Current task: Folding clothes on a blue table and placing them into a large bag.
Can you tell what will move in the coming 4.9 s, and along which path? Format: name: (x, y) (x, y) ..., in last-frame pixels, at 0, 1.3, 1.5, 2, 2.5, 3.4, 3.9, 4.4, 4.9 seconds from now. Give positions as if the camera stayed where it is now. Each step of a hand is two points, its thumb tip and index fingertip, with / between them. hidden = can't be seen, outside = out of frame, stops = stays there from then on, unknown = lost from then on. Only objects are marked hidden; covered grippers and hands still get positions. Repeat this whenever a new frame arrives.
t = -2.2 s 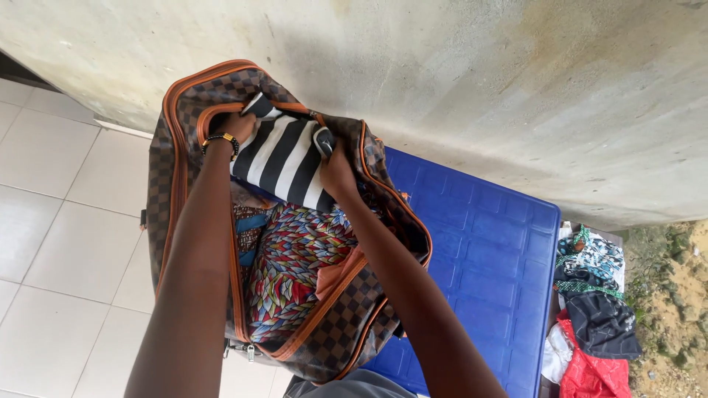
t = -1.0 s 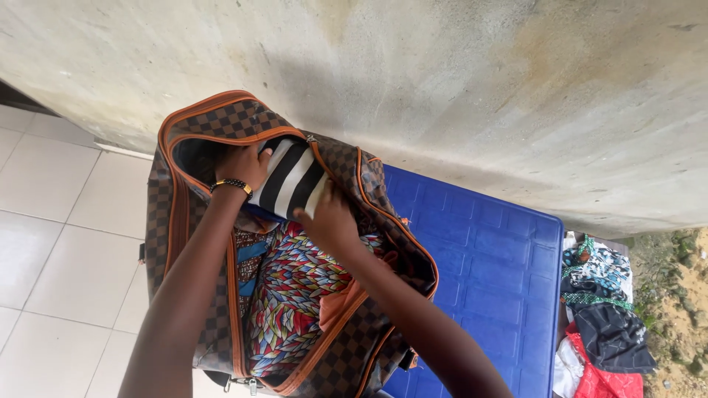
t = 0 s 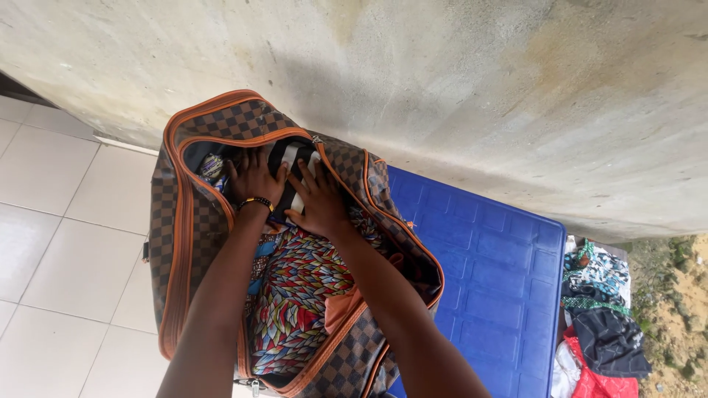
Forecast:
black and white striped cloth: (290, 175) (312, 216) stops
dark cloth with blue and white floral print: (603, 313) (603, 313) (603, 313) (603, 313) (603, 313) (603, 313) (603, 313) (617, 327) (682, 366)
left hand: (286, 163)/(260, 141) (444, 312)/(460, 284) (509, 382)/(530, 352) outside outside outside/(660, 395) (608, 361)/(622, 349) (597, 352)/(615, 343) (666, 388)/(676, 383)
right hand: (286, 212)/(290, 173) (430, 354)/(450, 313) outside/(532, 375) outside outside outside (613, 365)/(628, 355) (594, 349)/(599, 352) outside

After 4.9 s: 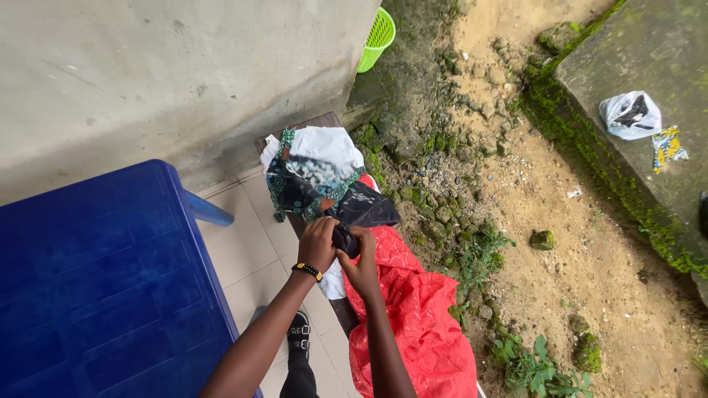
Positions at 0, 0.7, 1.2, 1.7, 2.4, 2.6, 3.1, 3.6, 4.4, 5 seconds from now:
dark cloth with blue and white floral print: (337, 201) (315, 326) outside outside outside outside outside (77, 391) (144, 347) (118, 356)
left hand: (335, 236)/(337, 225) (300, 388)/(286, 356) outside unknown
right hand: (339, 250)/(351, 233) (325, 334)/(331, 315) outside outside outside outside outside outside (113, 387)/(131, 346) (81, 350)/(100, 307)

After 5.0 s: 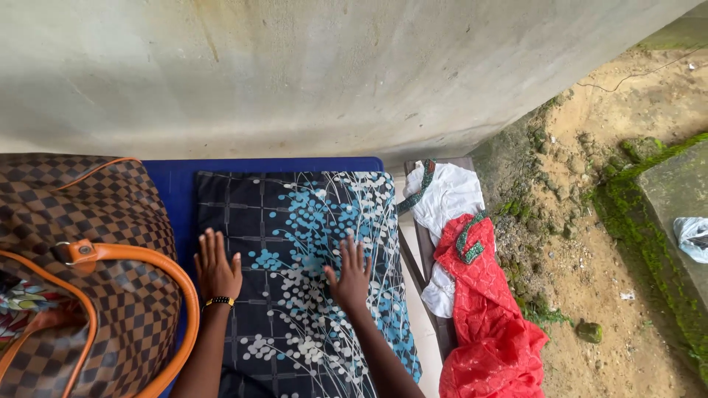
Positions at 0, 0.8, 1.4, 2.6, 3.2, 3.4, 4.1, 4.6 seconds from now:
left hand: (238, 251)/(217, 229) (242, 223)/(225, 204) (253, 303)/(229, 285) outside/(201, 393) (253, 368)/(238, 345) (257, 362)/(237, 340) (253, 326)/(226, 307) (249, 311)/(222, 291)
right hand: (324, 264)/(343, 240) (332, 222)/(350, 198) (344, 276)/(366, 249) (364, 344)/(382, 316) (356, 345)/(377, 315) (364, 337)/(385, 309) (359, 311)/(378, 284) (362, 296)/(381, 270)

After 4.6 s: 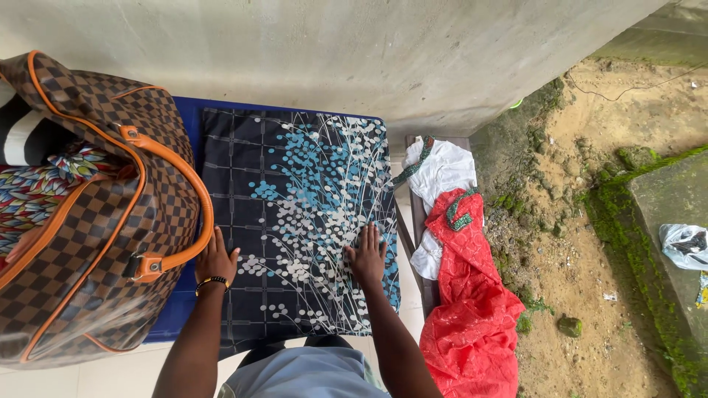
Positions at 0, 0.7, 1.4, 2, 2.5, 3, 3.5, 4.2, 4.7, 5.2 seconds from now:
dark cloth with blue and white floral print: (301, 224) (299, 218) (301, 221) (306, 215) (309, 226) (312, 235) (317, 252) (335, 247) (349, 240) (378, 237)
left hand: (238, 247)/(216, 225) (251, 216)/(236, 194) (242, 202)/(227, 183) (221, 269)/(206, 250) (223, 250)/(214, 254) (222, 246)/(216, 270) (212, 246)/(215, 256) (205, 238)/(204, 231) (211, 189)/(192, 172) (269, 135)/(279, 130)
right hand: (345, 244)/(365, 223) (345, 214)/(363, 197) (361, 202)/(381, 188) (381, 255)/(406, 246) (399, 244)/(403, 247) (410, 251)/(408, 261) (438, 253)/(433, 256) (481, 244)/(480, 239) (501, 262)/(503, 253) (506, 325)/(511, 323)

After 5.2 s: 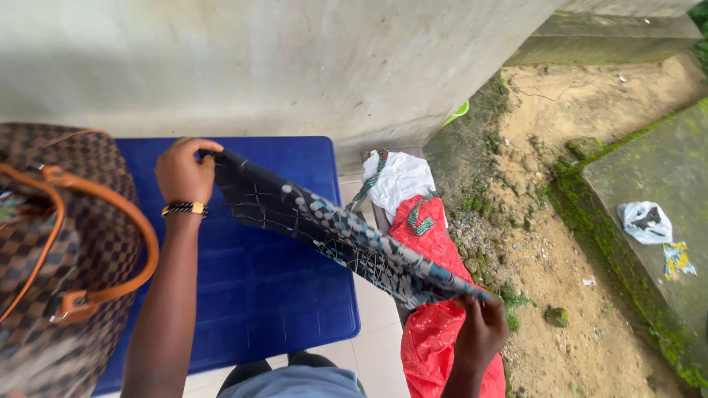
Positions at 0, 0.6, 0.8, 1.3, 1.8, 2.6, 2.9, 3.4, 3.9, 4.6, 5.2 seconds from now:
dark cloth with blue and white floral print: (332, 232) (331, 208) (301, 225) (287, 233) (287, 237) (284, 226) (282, 223) (288, 225) (286, 223) (284, 223) (287, 231)
left hand: (209, 153)/(218, 146) (274, 95)/(273, 89) (237, 135)/(238, 124) (235, 174)/(227, 160) (255, 219)/(239, 199) (351, 302)/(358, 269) (336, 281)/(344, 262) (342, 293)/(356, 279) (340, 298)/(353, 284) (316, 308)/(321, 279) (295, 313)/(296, 293)
right hand: (472, 295)/(477, 292) (359, 373)/(356, 374) (278, 366)/(272, 360) (243, 325)/(249, 319) (301, 293)/(327, 272) (358, 280)/(361, 282) (353, 298)/(358, 300) (355, 305)/(358, 301) (348, 293)/(342, 298) stops

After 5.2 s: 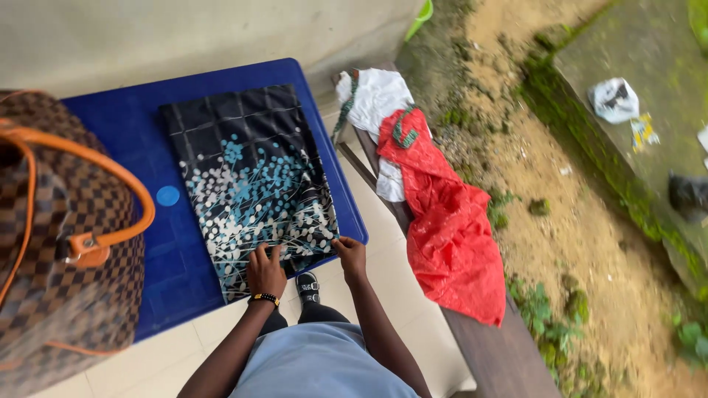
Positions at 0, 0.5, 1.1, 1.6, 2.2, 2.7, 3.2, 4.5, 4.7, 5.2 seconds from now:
dark cloth with blue and white floral print: (254, 186) (252, 185) (253, 185) (254, 187) (258, 191) (255, 194) (260, 197) (273, 206) stops
left hand: (281, 266)/(278, 246) (268, 275)/(258, 272) (230, 295)/(224, 288) (222, 299)/(207, 300) (235, 308)/(228, 303) (225, 315)/(230, 301) (244, 309)/(241, 301) (220, 241)/(215, 248) stops
right hand: (332, 240)/(331, 239) (339, 238)/(335, 237) (341, 236)/(339, 236) (341, 240)/(341, 241) (344, 244)/(346, 246) (343, 242)/(348, 233) (344, 241)/(350, 230) (343, 196)/(348, 191) (342, 196)/(345, 194) (333, 201)/(335, 198)

